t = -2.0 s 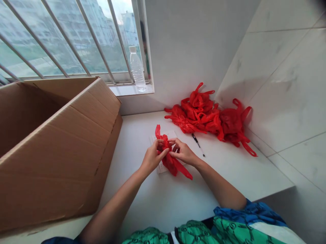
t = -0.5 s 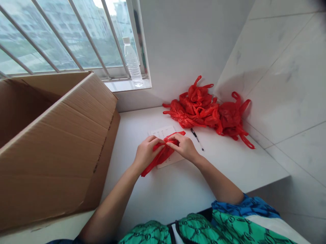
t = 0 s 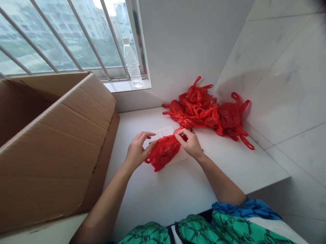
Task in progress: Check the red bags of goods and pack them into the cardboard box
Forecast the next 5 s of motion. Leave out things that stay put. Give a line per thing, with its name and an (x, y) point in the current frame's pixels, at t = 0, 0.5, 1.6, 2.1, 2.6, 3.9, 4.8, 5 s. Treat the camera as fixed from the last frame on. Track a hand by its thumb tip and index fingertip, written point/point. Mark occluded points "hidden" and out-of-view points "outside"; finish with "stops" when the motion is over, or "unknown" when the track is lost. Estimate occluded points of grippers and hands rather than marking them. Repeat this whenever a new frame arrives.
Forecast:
red plastic bag of snacks: (164, 152) (168, 149) (170, 152) (170, 151) (171, 157) stops
left hand: (156, 142)/(156, 138) (160, 141)/(160, 143) (142, 143)/(144, 146) (171, 165)/(172, 161) (162, 168)/(159, 149) (148, 154)/(162, 144) (163, 150)/(162, 149) (162, 148)/(159, 153)
right hand: (177, 135)/(178, 139) (179, 133)/(181, 138) (204, 131)/(207, 123) (179, 169)/(177, 155) (172, 155)/(172, 152) (171, 148)/(166, 149) (172, 151)/(165, 140) (166, 156)/(162, 142)

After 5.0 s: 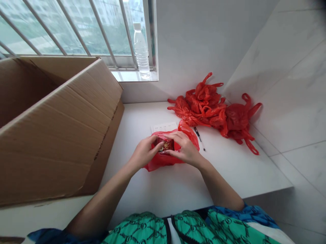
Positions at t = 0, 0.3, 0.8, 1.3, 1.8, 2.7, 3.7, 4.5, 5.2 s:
red plastic bag of snacks: (170, 152) (170, 152) (170, 152) (170, 152) (173, 153) (174, 149) (171, 152) (166, 147) (158, 151)
dark red snack packet with gold print: (166, 144) (167, 143) (166, 145) (167, 145) (176, 148) (173, 140) (173, 140) hidden hidden
left hand: (163, 142)/(160, 147) (162, 140)/(161, 145) (160, 143)/(161, 147) (159, 144)/(163, 144) (165, 159)/(166, 147) (166, 168)/(160, 169) (149, 154)/(145, 146) (122, 115)/(120, 103) (143, 115)/(167, 123)
right hand: (167, 150)/(164, 136) (174, 136)/(169, 140) (173, 138)/(174, 146) (176, 139)/(173, 145) (185, 159)/(178, 140) (169, 162)/(168, 159) (195, 132)/(192, 130) (214, 97)/(208, 95) (154, 134)/(153, 114)

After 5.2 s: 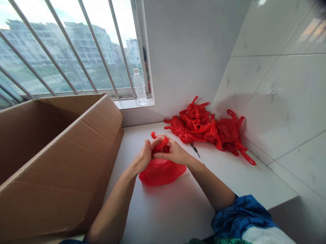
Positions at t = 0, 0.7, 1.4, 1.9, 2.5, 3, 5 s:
red plastic bag of snacks: (161, 169) (162, 163) (162, 162) (164, 167) (166, 173) (167, 174) outside
left hand: (147, 138)/(167, 142) (156, 138)/(157, 135) (148, 140)/(148, 136) (151, 160)/(150, 156) (164, 168)/(162, 156) (164, 167)/(163, 157) outside
right hand: (156, 154)/(154, 136) (163, 144)/(160, 148) (182, 159)/(183, 161) (180, 171)/(178, 148) (162, 174)/(162, 154) (163, 173)/(162, 155) unknown

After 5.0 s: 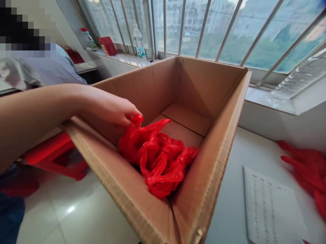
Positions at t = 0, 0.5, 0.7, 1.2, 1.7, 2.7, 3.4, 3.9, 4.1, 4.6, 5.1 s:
red plastic bag of snacks: hidden hidden outside outside (318, 218) outside outside outside (316, 218) (297, 207) outside
red and white snack packet: hidden hidden hidden hidden hidden hidden hidden hidden hidden (299, 201) (323, 212)

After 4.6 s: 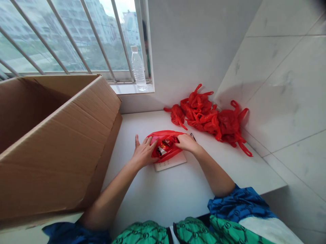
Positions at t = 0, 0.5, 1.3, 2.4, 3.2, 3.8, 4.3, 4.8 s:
left hand: (158, 157)/(159, 139) (167, 147)/(164, 137) (158, 135)/(156, 138) (157, 160)/(157, 143) (156, 157)/(155, 137) (157, 155)/(156, 146) (162, 141)/(161, 147) (162, 140)/(161, 146)
right hand: (176, 143)/(176, 141) (164, 134)/(161, 132) (169, 131)/(171, 136) (167, 144)/(167, 140) (169, 139)/(166, 136) (168, 150)/(169, 144) (167, 144)/(165, 142) (167, 140)/(164, 143)

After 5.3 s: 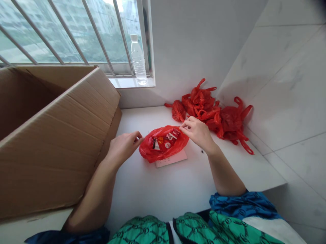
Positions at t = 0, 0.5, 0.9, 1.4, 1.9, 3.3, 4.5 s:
red plastic bag of snacks: (164, 144) (164, 143) (163, 131) (167, 134) (169, 134) (164, 145) (165, 148)
left hand: (143, 139)/(140, 142) (145, 153)/(147, 152) (133, 112)/(133, 112) (152, 133)/(125, 111) (150, 112)/(154, 116) (163, 127)/(165, 124) (165, 142)/(165, 132)
right hand: (182, 128)/(182, 130) (185, 134)/(184, 136) (194, 106)/(192, 108) (191, 118)/(194, 116) (194, 104)/(190, 105) (169, 126)/(172, 127) (163, 148)/(162, 131)

